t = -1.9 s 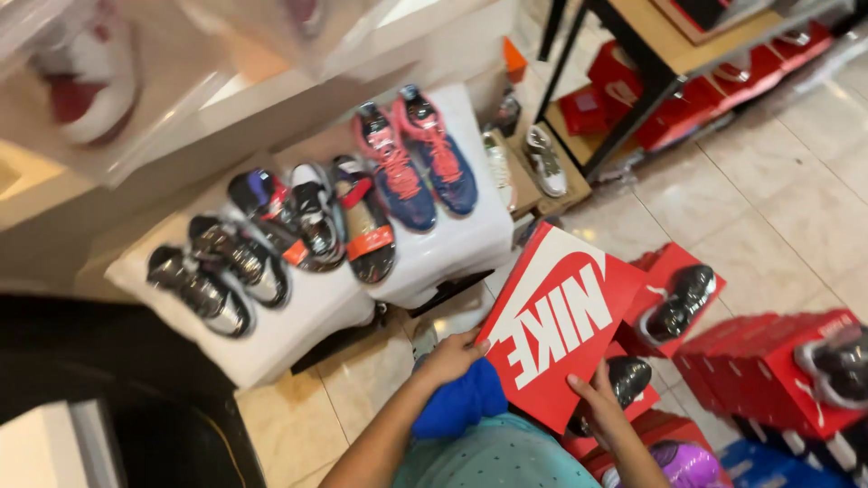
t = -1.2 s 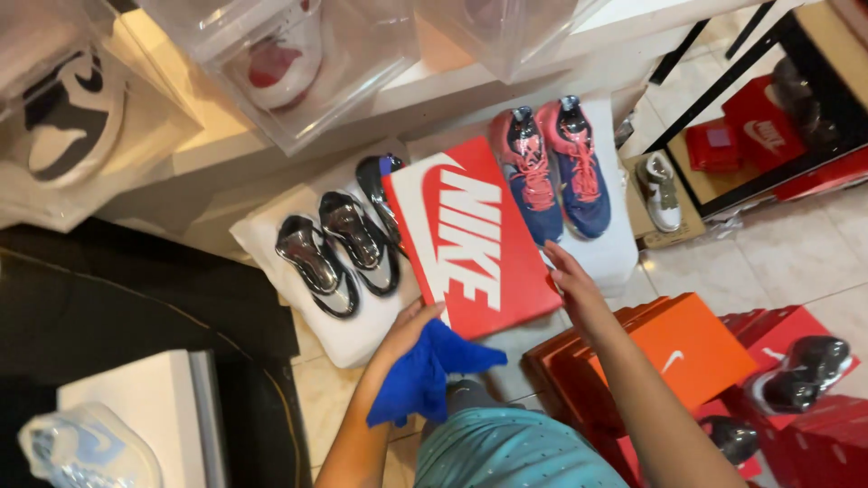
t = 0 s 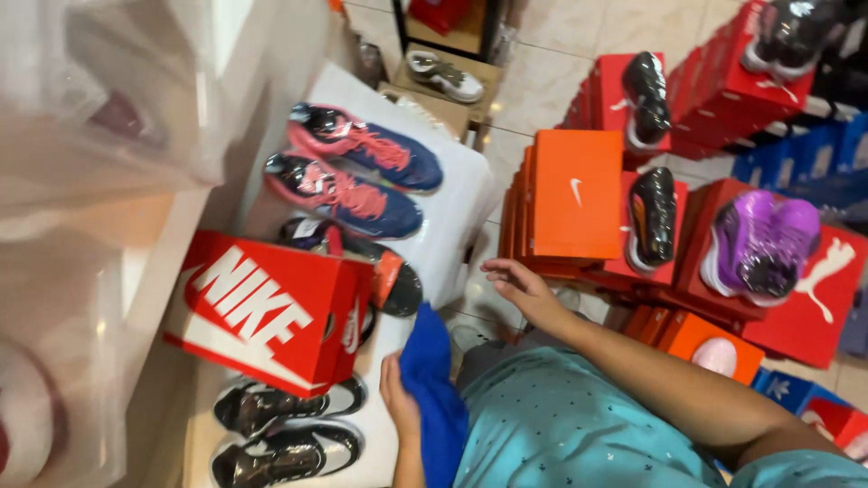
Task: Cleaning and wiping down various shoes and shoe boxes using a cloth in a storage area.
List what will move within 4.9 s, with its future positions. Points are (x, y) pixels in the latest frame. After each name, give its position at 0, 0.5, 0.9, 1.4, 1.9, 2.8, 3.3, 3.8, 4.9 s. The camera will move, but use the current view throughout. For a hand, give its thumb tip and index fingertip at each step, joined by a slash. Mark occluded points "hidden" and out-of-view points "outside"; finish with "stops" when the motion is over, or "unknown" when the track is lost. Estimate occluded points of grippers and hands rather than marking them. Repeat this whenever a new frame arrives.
blue cloth: (434, 393) (614, 246) (593, 195) (567, 199) (578, 174) (598, 198) stops
pair of purple sneakers: (762, 247) (762, 247) (762, 247) (762, 247) (762, 247) (773, 230) (713, 208) (508, 353) (238, 440)
left hand: (394, 364)/(411, 355) (599, 241)/(602, 226) (549, 232)/(534, 219) (539, 214)/(519, 198) (543, 211)/(522, 202) (763, 237)/(715, 229) (693, 247)/(660, 218) (498, 437)/(454, 415) (239, 474)/(233, 466)
right hand: (497, 285)/(485, 265) (613, 268)/(619, 240) (614, 233)/(608, 200) (558, 214)/(551, 192) (561, 181)/(561, 159) (787, 237)/(807, 247) (730, 243)/(757, 218) (594, 358)/(543, 290) (278, 422)/(255, 399)

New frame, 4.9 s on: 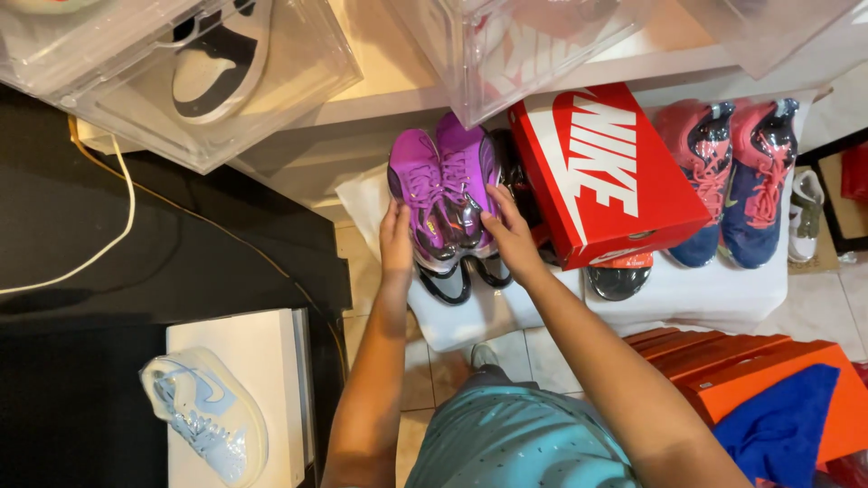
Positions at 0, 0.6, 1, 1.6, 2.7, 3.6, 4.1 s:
blue cloth: (784, 427) (784, 427) (784, 427) (784, 427) (798, 410) (783, 418) (803, 402)
pair of purple sneakers: (445, 187) (443, 179) (443, 176) (505, 197) hidden hidden hidden
left hand: (411, 202)/(401, 193) (412, 203)/(398, 190) (418, 210)/(398, 195) (669, 417)/(673, 406) (734, 372)/(724, 357) (751, 371)/(740, 357) (767, 370)/(755, 349)
right hand: (480, 214)/(485, 184) (475, 209)/(485, 178) (474, 215)/(492, 180) (740, 413)/(740, 398) (749, 400)/(773, 380) (745, 414)/(774, 392) (748, 396)/(781, 381)

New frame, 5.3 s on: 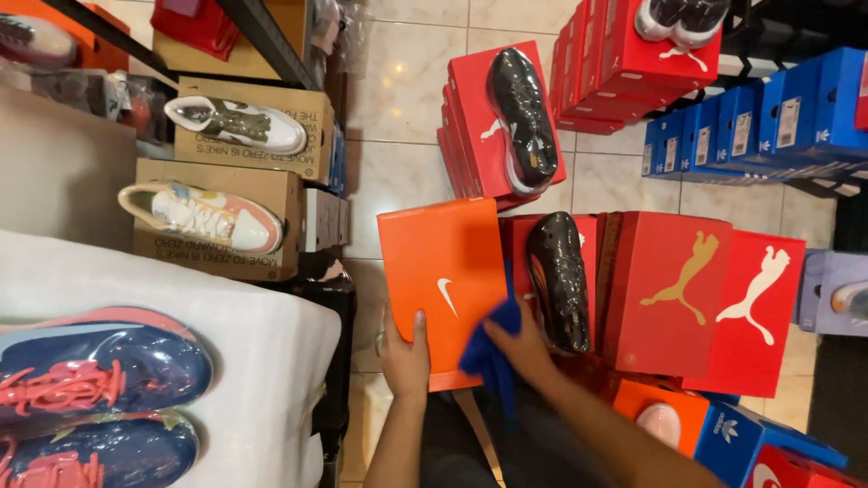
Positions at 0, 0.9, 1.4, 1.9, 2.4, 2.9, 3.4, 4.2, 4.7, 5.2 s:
blue cloth: (491, 350) (445, 384) (504, 322) (411, 292) (410, 313) (398, 234) (400, 239) (393, 259) (456, 312) (474, 268)
left hand: (423, 312)/(390, 300) (417, 314)/(385, 302) (415, 317)/(388, 300) (394, 336)/(385, 306) (463, 346)/(435, 312) (401, 238)/(378, 222) (397, 237)/(379, 227) (436, 273)/(406, 242) (498, 347)/(484, 305) (420, 312)/(385, 292)
right hand: (481, 323)/(499, 295) (541, 369)/(535, 360) (498, 361)/(516, 323) (424, 343)/(396, 302) (468, 294)/(449, 269) (443, 298)/(458, 243) (444, 297)/(459, 245) (472, 283)/(470, 237) (490, 275)/(473, 244) (459, 314)/(474, 267)

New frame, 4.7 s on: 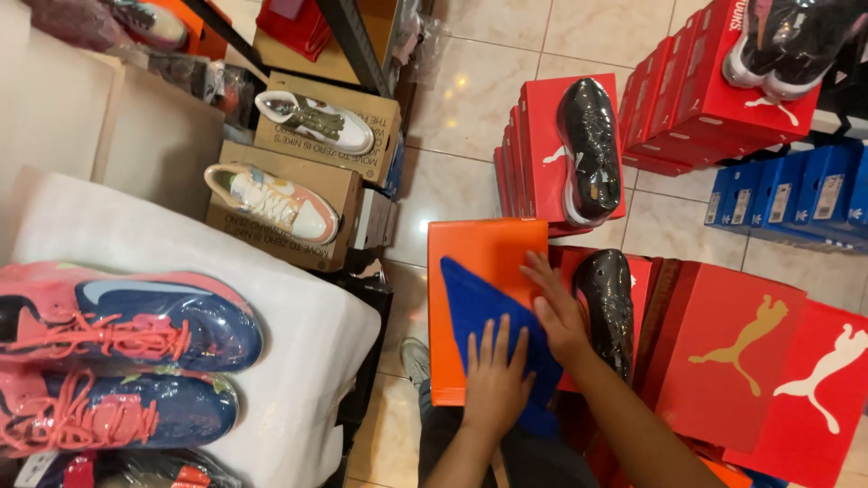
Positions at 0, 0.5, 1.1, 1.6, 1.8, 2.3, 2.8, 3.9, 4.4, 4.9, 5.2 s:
blue cloth: (495, 332) (519, 294) (538, 368) (442, 293) (444, 288) (447, 334) (608, 264) (564, 268) (610, 261) (578, 269) (453, 307)
orange Nike shoe box: (488, 309) (488, 309) (487, 303) (485, 306) (485, 306) (488, 335) (561, 324) (554, 323) (551, 325) (553, 322) (544, 320)
white tissue paper: hidden hidden hidden hidden hidden (452, 249) (452, 249) (526, 279) (546, 261) (537, 263) (563, 253)
left hand: (530, 374)/(523, 330) (457, 325)/(426, 300) (457, 321)/(429, 295) (460, 359)/(423, 314) (471, 330)/(438, 306) (447, 352)/(461, 345) (613, 298)/(613, 252) (619, 351)/(610, 306) (625, 289)/(593, 253) (577, 295)/(576, 261) (466, 325)/(446, 308)
right hand: (535, 302)/(523, 268) (495, 334)/(518, 290) (524, 377)/(557, 345) (469, 323)/(470, 282) (492, 313)/(505, 272) (583, 330)/(580, 279) (703, 379)/(687, 319) (685, 385)/(676, 326) (677, 393)/(671, 327) (684, 385)/(673, 326) (680, 389)/(670, 332)

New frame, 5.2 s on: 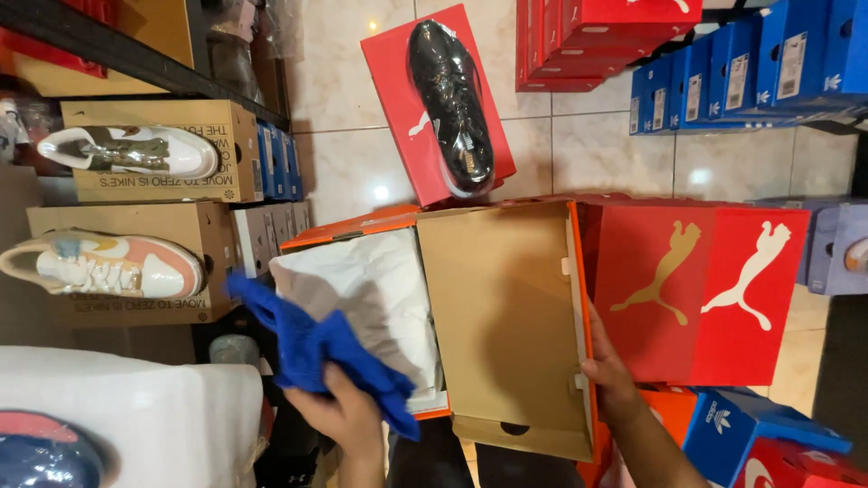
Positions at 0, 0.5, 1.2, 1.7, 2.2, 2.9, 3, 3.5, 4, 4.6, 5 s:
blue cloth: (325, 350) (491, 286) (530, 308) (519, 296) (529, 279) (543, 347) (530, 290) (486, 278) (529, 273) (548, 308) (539, 365)
left hand: (344, 366)/(318, 353) (509, 294)/(467, 247) (560, 347)/(555, 295) (546, 334)/(535, 276) (554, 303)/(548, 254) (560, 383)/(571, 330) (549, 336)/(555, 282) (504, 320)/(497, 259) (547, 311)/(536, 248) (572, 340)/(563, 283) (549, 400)/(558, 345)
right hand: (585, 371)/(577, 301) (583, 374)/(576, 297) (591, 365)/(576, 298) (583, 363)/(587, 289) (588, 364)/(593, 289) (604, 352)/(592, 288) (600, 351)/(594, 285) (600, 361)/(595, 298) (596, 371)/(577, 307) (598, 378)/(574, 344) (600, 379)/(581, 319)

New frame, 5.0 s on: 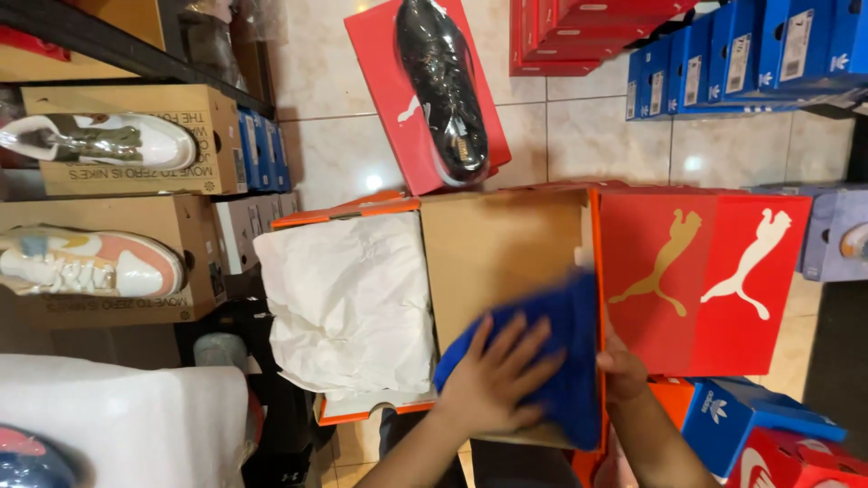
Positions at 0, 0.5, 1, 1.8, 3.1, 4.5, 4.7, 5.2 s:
blue cloth: (536, 355) (526, 332) (498, 368) outside outside outside outside outside
orange Nike shoe box: (437, 312) (432, 318) (427, 326) (354, 326) outside outside (394, 480) (391, 462)
left hand: (546, 391)/(555, 334) (554, 380)/(550, 317) (490, 405)/(483, 358) (385, 451)/(376, 420) outside outside outside outside
right hand: (598, 367)/(577, 306) (580, 385)/(580, 289) (519, 423)/(568, 314) (296, 369)/(298, 312) outside (398, 471)/(399, 448) (399, 459)/(401, 435) (395, 437)/(396, 415)

